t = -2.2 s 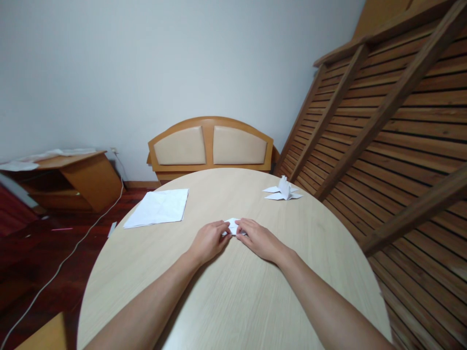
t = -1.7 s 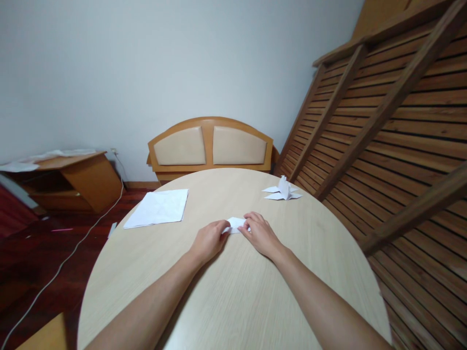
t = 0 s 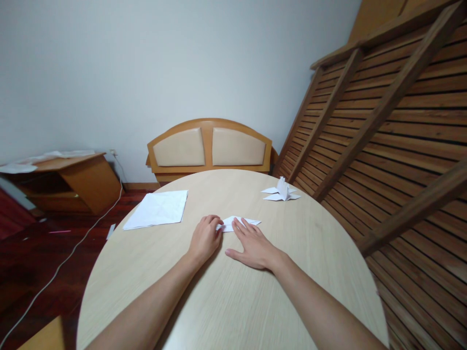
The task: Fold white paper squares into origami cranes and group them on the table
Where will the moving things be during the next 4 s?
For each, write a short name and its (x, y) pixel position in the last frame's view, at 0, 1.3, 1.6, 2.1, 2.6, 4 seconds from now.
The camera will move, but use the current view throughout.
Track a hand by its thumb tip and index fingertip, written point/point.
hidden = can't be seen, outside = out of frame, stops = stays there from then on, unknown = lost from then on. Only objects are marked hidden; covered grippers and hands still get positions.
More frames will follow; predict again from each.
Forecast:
partly folded white origami paper: (233, 224) (245, 232) (246, 233) (238, 231) (234, 229) (232, 227)
left hand: (222, 230)/(226, 226) (240, 255)/(247, 237) (241, 257)/(247, 237) (237, 251)/(241, 233) (229, 239)/(229, 223) (223, 237)/(222, 221)
right hand: (226, 252)/(232, 223) (246, 226)/(243, 223) (245, 227)/(244, 228) (238, 237)/(235, 226) (233, 244)/(234, 224) (235, 237)/(237, 221)

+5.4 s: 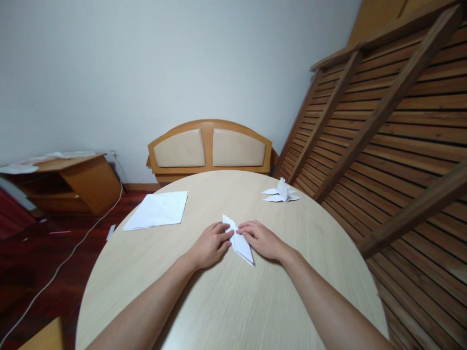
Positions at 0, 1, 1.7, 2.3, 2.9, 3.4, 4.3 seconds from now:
partly folded white origami paper: (238, 240) (235, 237) (237, 241) (237, 240) (237, 242) (238, 241) (237, 228)
left hand: (231, 242)/(237, 234) (232, 239)/(234, 240) (231, 237)/(231, 238) (234, 241)/(233, 240) (231, 237)/(234, 237) (232, 238)/(232, 238) (232, 226)/(229, 221)
right hand: (241, 233)/(234, 235) (238, 240)/(231, 242) (239, 240)/(230, 227) (239, 241)/(238, 242) (237, 238)/(233, 239) (237, 239)/(236, 239) (238, 224)/(239, 224)

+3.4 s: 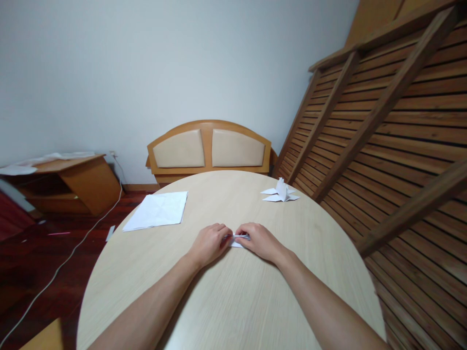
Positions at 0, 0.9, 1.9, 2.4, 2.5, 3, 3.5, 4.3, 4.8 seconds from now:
partly folded white origami paper: (237, 240) (236, 228) (226, 219) (223, 216) (221, 215) (222, 216) (229, 220) (232, 229) (234, 228)
left hand: (231, 238)/(231, 238) (231, 225)/(228, 221) (232, 223)/(227, 225) (230, 223)/(225, 221) (230, 223)/(224, 220) (229, 222)/(226, 219) (232, 226)/(230, 221) (234, 225)/(233, 224) (234, 226)/(234, 223)
right hand: (236, 239)/(235, 238) (237, 224)/(238, 224) (232, 227)/(228, 225) (232, 230)/(222, 220) (230, 233)/(221, 218) (233, 227)/(226, 222) (235, 223)/(238, 215) (232, 227)/(233, 225) (235, 225)/(237, 223)

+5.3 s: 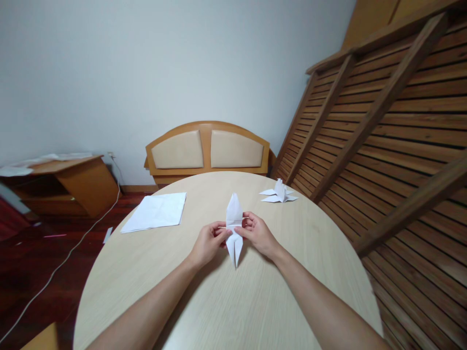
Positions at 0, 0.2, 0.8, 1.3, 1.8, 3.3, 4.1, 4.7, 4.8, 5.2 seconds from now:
partly folded white origami paper: (234, 229) (234, 227) (237, 231) (240, 244) (235, 240) (231, 230) stops
left hand: (234, 230)/(234, 227) (237, 233)/(235, 229) (239, 239)/(240, 239) (242, 247)/(240, 254) (238, 241)/(234, 248) (232, 229)/(235, 234) (232, 230)/(223, 224) (230, 228)/(221, 229) (231, 228)/(223, 228) (232, 228)/(223, 225)
right hand: (232, 231)/(238, 218) (233, 227)/(236, 219) (235, 225)/(237, 228) (234, 229)/(238, 234) (244, 217)/(240, 212) (233, 230)/(234, 225) (234, 226)/(240, 215) (233, 230)/(240, 221) stops

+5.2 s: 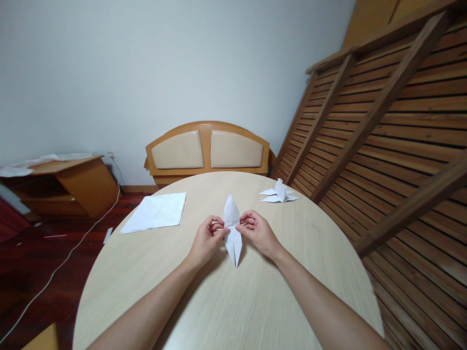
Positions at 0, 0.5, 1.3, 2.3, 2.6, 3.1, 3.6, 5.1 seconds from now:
partly folded white origami paper: (232, 229) (232, 229) (233, 229) (231, 212) (230, 214) (231, 221) (233, 229) (233, 223)
right hand: (234, 228)/(240, 221) (234, 230)/(236, 225) (234, 231)/(234, 226) (235, 227)/(233, 220) (235, 227)/(232, 223) (236, 227)/(234, 226) (234, 226)/(232, 226) (235, 227)/(240, 210)

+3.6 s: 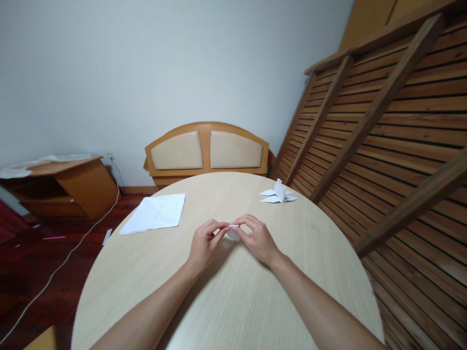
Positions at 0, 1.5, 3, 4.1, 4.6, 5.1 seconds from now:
partly folded white origami paper: (233, 229) (232, 223) stops
right hand: (233, 227)/(231, 226) (235, 228)/(239, 211) (228, 232)/(229, 226) (235, 226)/(237, 220) (231, 230)/(232, 228) (232, 229)/(232, 227)

